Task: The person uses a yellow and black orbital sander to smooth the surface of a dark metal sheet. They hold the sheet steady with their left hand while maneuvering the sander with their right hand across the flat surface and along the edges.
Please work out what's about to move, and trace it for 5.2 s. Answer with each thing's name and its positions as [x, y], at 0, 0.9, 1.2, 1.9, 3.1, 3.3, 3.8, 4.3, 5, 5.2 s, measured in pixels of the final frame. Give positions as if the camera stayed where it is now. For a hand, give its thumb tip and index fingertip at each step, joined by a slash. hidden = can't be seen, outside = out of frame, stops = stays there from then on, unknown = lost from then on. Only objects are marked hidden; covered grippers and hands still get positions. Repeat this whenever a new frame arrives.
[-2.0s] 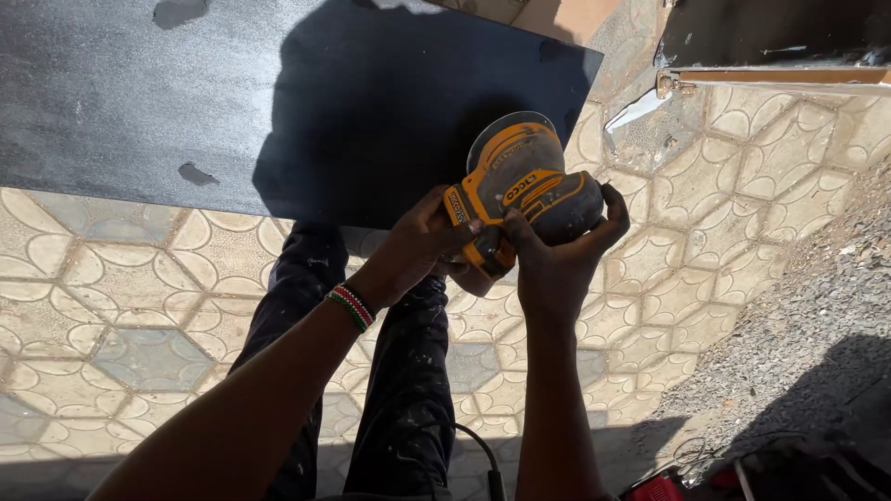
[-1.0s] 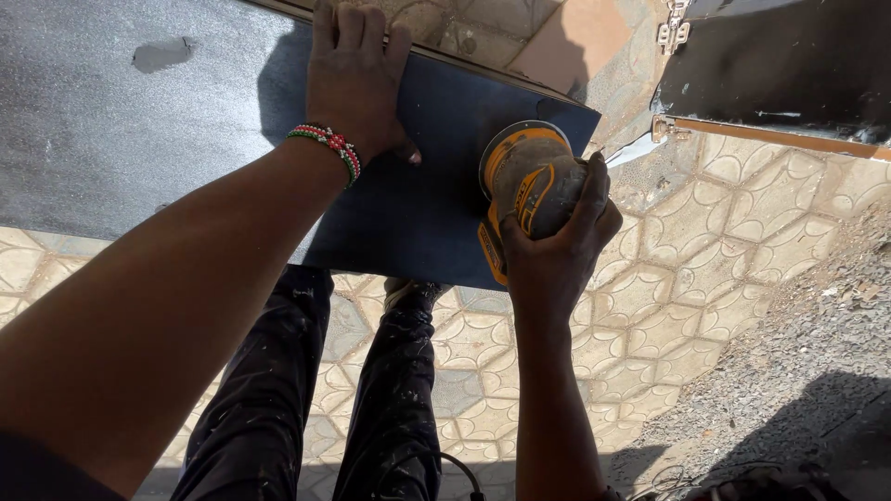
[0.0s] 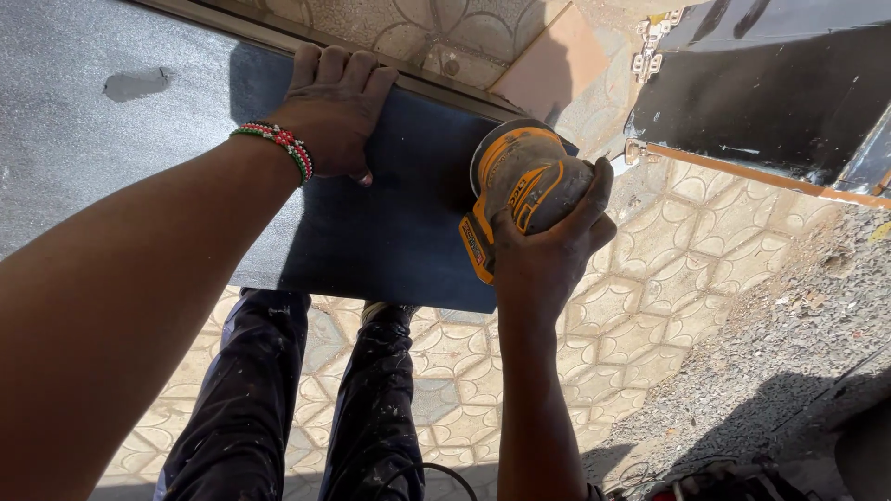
yellow and black orbital sander: [525, 188] [563, 190] [567, 172] [489, 211] [549, 212] [577, 185] [493, 328] [480, 316] [493, 314] [485, 269]
left hand: [368, 191]/[390, 73] [373, 192]/[393, 76] [373, 191]/[395, 78] [426, 129]/[397, 82] [407, 146]/[393, 82] [407, 141]/[375, 106] [395, 140]/[369, 80] [462, 181]/[444, 112] [475, 134]/[466, 93] [493, 112]/[465, 95]
right hand: [501, 211]/[610, 164] [556, 205]/[671, 165] [558, 188]/[675, 144] [469, 229]/[570, 184] [527, 230]/[624, 179] [565, 218]/[652, 140] [469, 351]/[554, 337] [449, 337]/[531, 318] [456, 328]/[538, 327] [428, 288]/[519, 265]

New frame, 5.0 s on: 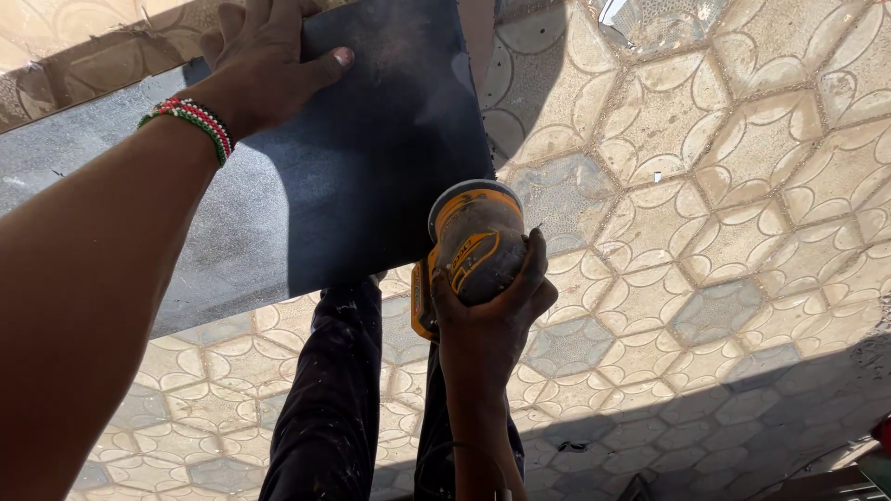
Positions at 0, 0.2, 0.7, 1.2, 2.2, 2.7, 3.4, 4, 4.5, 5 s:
yellow and black orbital sander: [473, 246] [421, 202] [467, 248] [474, 197] [465, 219] [502, 200] [492, 271] [515, 239] [528, 211] [508, 248]
left hand: [347, 58]/[324, 19] [326, 20]/[324, 23] [350, 92]/[315, 12] [336, 48]/[318, 16] [340, 65]/[316, 11] [341, 64]/[319, 9] [335, 56]/[322, 17] stops
right hand: [436, 279]/[542, 236] [371, 253]/[456, 177] [421, 280]/[523, 244] [419, 230]/[529, 183] [416, 256]/[507, 200] [448, 230]/[554, 182] [451, 294]/[539, 262] [465, 262]/[572, 224] [482, 245]/[595, 193] [467, 286]/[561, 237]

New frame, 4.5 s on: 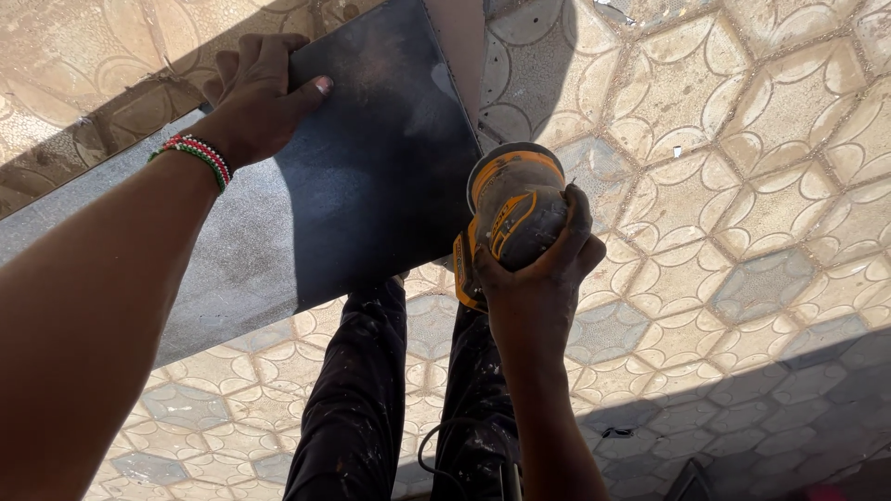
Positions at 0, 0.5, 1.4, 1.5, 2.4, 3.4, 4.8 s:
yellow and black orbital sander: [514, 213] [500, 249] [391, 155] [387, 140] [430, 126] [393, 101] [451, 157]
left hand: [326, 85]/[312, 47] [324, 81]/[312, 49] [304, 48]/[316, 51] [305, 47]/[315, 47] [307, 41]/[318, 41] [449, 226]/[391, 263] [441, 224]/[464, 228]
right hand: [474, 249]/[577, 190] [466, 288]/[551, 234] [356, 221]/[415, 115] [363, 190]/[430, 82] [419, 189]/[459, 65] [473, 108]/[335, 84] [478, 159]/[353, 140]

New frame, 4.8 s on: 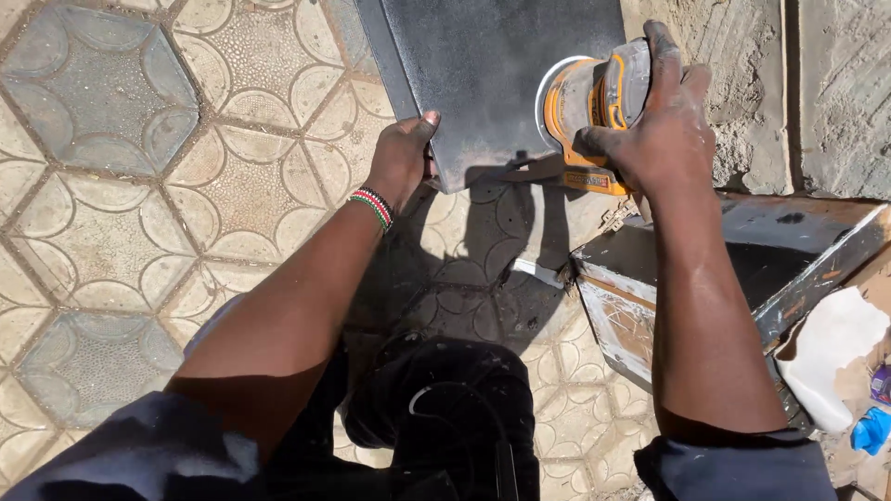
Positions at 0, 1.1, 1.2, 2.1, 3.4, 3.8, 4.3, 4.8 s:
yellow and black orbital sander: [594, 114] [558, 145] [550, 145] [532, 150] [469, 227] [483, 222] [473, 235] [485, 223]
left hand: [436, 109]/[427, 136] [429, 110]/[483, 99] [420, 112]/[479, 98] [390, 119]/[430, 99] [525, 117]/[529, 64] stops
right hand: [584, 140]/[655, 26] [565, 167]/[605, 59] [557, 167]/[598, 59] [539, 175]/[580, 70] [478, 239]/[492, 226] [487, 237]/[522, 230] [475, 250]/[526, 241] [486, 240]/[530, 234]

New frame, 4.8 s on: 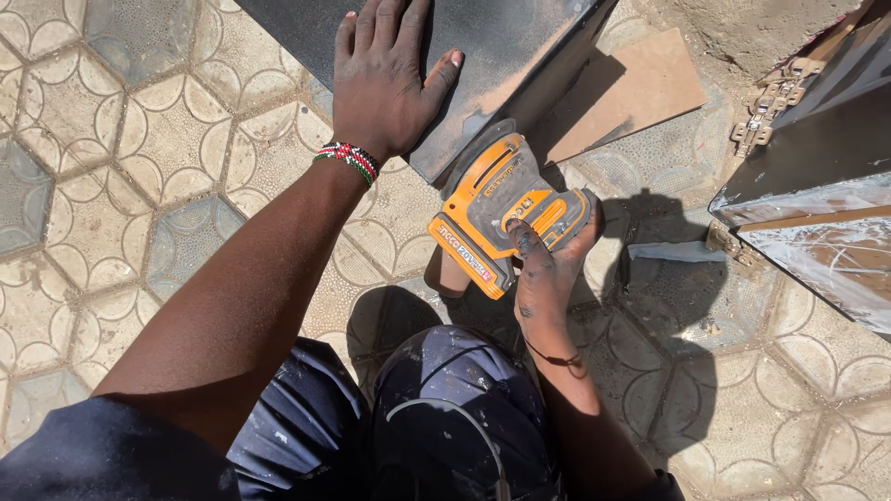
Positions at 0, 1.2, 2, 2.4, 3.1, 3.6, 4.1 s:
yellow and black orbital sander: [508, 209] [569, 139] [535, 182] [502, 222] [651, 63] [513, 203] [518, 199]
right hand: [517, 227]/[581, 193] [591, 153]/[660, 115] [530, 204]/[610, 158] [501, 244]/[573, 198] [672, 70]/[779, 16] [508, 230]/[593, 192] [514, 222]/[602, 189]

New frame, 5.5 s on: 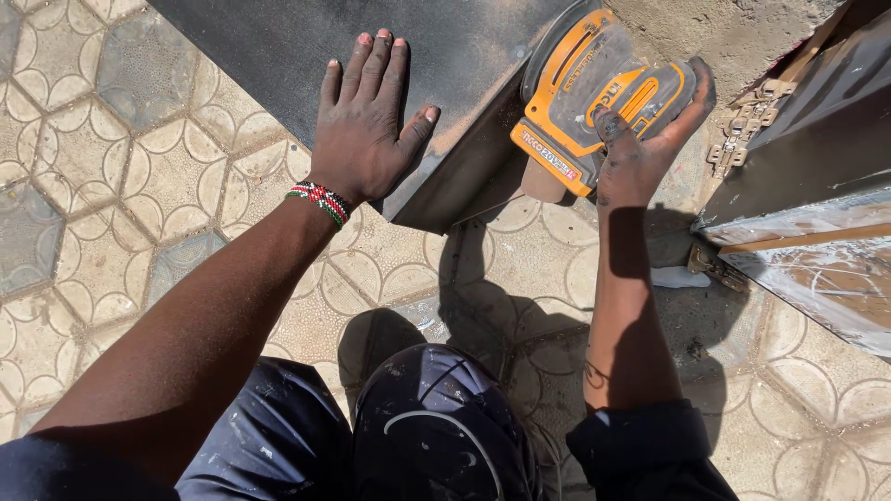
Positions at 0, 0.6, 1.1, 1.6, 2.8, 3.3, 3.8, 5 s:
yellow and black orbital sander: [596, 100] [492, 218] [501, 205] [510, 200] [576, 114] [492, 216] [543, 149] [574, 123]
left hand: [433, 110]/[402, 43] [429, 112]/[400, 45] [435, 111]/[402, 42] [463, 62]/[438, 5] [470, 78]/[458, 11] [454, 63]/outside [469, 70]/outside [477, 72]/[476, 10]
right hand: [612, 108]/[695, 64] [501, 231]/[570, 197] [512, 217]/[581, 186] [518, 214]/[583, 174] [583, 139]/[671, 80] [502, 238]/[564, 196] [556, 170]/[629, 136] [586, 149]/[666, 80]

